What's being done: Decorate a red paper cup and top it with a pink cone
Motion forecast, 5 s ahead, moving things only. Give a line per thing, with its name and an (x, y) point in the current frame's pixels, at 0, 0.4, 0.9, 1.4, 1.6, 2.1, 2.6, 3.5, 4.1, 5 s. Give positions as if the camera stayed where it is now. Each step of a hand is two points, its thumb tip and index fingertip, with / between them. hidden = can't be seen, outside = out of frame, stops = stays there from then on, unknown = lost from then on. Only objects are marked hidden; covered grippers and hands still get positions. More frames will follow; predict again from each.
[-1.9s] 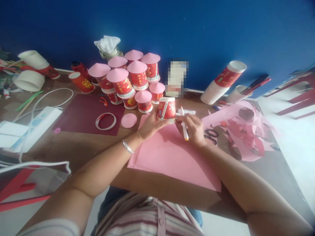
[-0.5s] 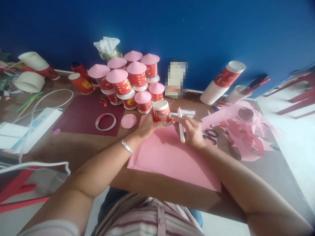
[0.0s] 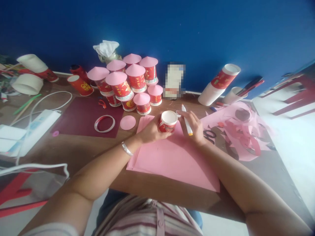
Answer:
short red paper cup: (168, 122) (173, 133) stops
white marker with orange end: (187, 121) (194, 121) (189, 116) (189, 113) (189, 113) (191, 112) (191, 112) (187, 115) (184, 115) (177, 116)
orange marker cap: hidden (165, 116) (167, 115) (168, 113) (167, 112) (167, 111) (165, 109) (165, 115) (167, 116) (168, 115)
left hand: (174, 134)/(173, 118) (173, 144)/(176, 125) (165, 118)/(168, 117) (165, 115)/(170, 115) (170, 113)/(168, 110) (169, 112)/(166, 109) (166, 109)/(165, 109) (168, 116)/(170, 114) (168, 116)/(170, 114) (160, 117)/(168, 112)
right hand: (181, 119)/(176, 113) (185, 114)/(181, 111) (182, 113)/(182, 114) (184, 111)/(185, 113) (185, 111)/(186, 114) (187, 109)/(189, 113) (189, 109)/(190, 113) (185, 112)/(186, 115) (181, 113)/(180, 112) (180, 117)/(181, 115)

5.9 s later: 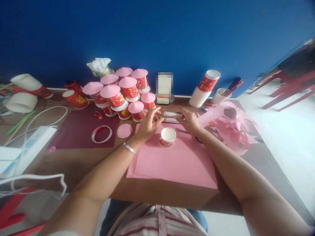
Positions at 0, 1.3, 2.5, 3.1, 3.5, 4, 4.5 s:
white glue pen: (171, 114) (168, 118) (168, 117) (169, 118) (174, 113) (175, 113) (179, 113)
left hand: (162, 119)/(161, 109) (166, 120)/(163, 118) (165, 120)/(163, 117) (166, 121)/(163, 117) (160, 124)/(163, 116) (162, 124)/(159, 115) (156, 118)/(159, 115)
right hand: (174, 116)/(174, 114) (171, 120)/(171, 116) (172, 116)/(170, 116) (173, 115)/(173, 120) (181, 109)/(180, 112) (181, 109)/(181, 112) (187, 106)/(184, 109)

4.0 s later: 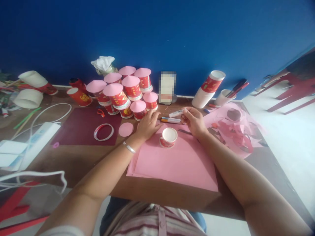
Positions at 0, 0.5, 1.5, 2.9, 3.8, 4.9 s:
short red paper cup: (168, 138) (168, 138) (164, 133) stops
white glue pen: (177, 113) (181, 114) (181, 112) (179, 120) stops
left hand: (163, 124)/(160, 115) (158, 118)/(161, 115) (172, 140)/(168, 129) (169, 140)/(166, 126) (170, 140)/(166, 128) (169, 140)/(168, 129)
right hand: (184, 109)/(183, 112) (189, 107)/(186, 109) (183, 112)/(183, 108) (173, 122)/(177, 120) (171, 122)/(176, 121) (168, 121)/(175, 121)

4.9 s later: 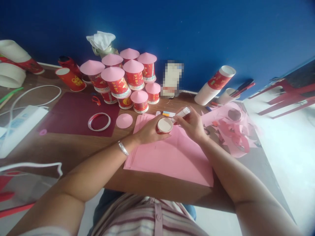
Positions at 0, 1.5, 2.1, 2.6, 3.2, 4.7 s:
short red paper cup: (164, 127) (165, 128) (165, 128) (164, 126) (163, 123) (161, 121)
white glue pen: (183, 115) (180, 111) (182, 113) (184, 115) (183, 117) (177, 129)
left hand: (171, 135)/(170, 123) (172, 137)/(172, 128) (171, 137)/(172, 123) (171, 135)/(168, 122) (170, 132)/(164, 121) (171, 130)/(163, 121)
right hand: (173, 115)/(179, 115) (170, 114)/(177, 115) (171, 115)/(178, 116) (173, 116)/(179, 116) (173, 118)/(180, 117) (169, 128)/(172, 126)

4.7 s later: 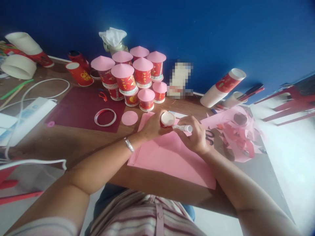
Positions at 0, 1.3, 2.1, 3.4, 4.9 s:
white glue pen: (184, 128) (188, 118) (186, 121) (188, 121) (191, 115)
right hand: (176, 128)/(178, 125) (182, 119)/(184, 118) (181, 121)/(182, 119) (181, 121)/(184, 120) (183, 115)/(187, 115)

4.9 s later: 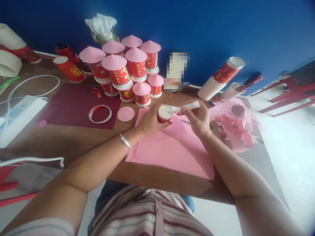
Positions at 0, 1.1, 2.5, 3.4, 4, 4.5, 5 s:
white glue pen: (188, 108) (185, 115) (184, 119) (183, 118) (186, 114) (191, 105) (192, 105)
left hand: (171, 123)/(166, 111) (171, 122)/(170, 106) (170, 122)/(166, 110) (172, 121)/(164, 109) (170, 121)/(164, 108) (169, 120)/(167, 108) (169, 120)/(168, 108)
right hand: (180, 108)/(184, 108) (177, 115)/(180, 114) (176, 119)/(178, 116) (175, 118)/(178, 115) (177, 115)/(181, 114) (188, 103)/(189, 105) (190, 103)/(191, 104)

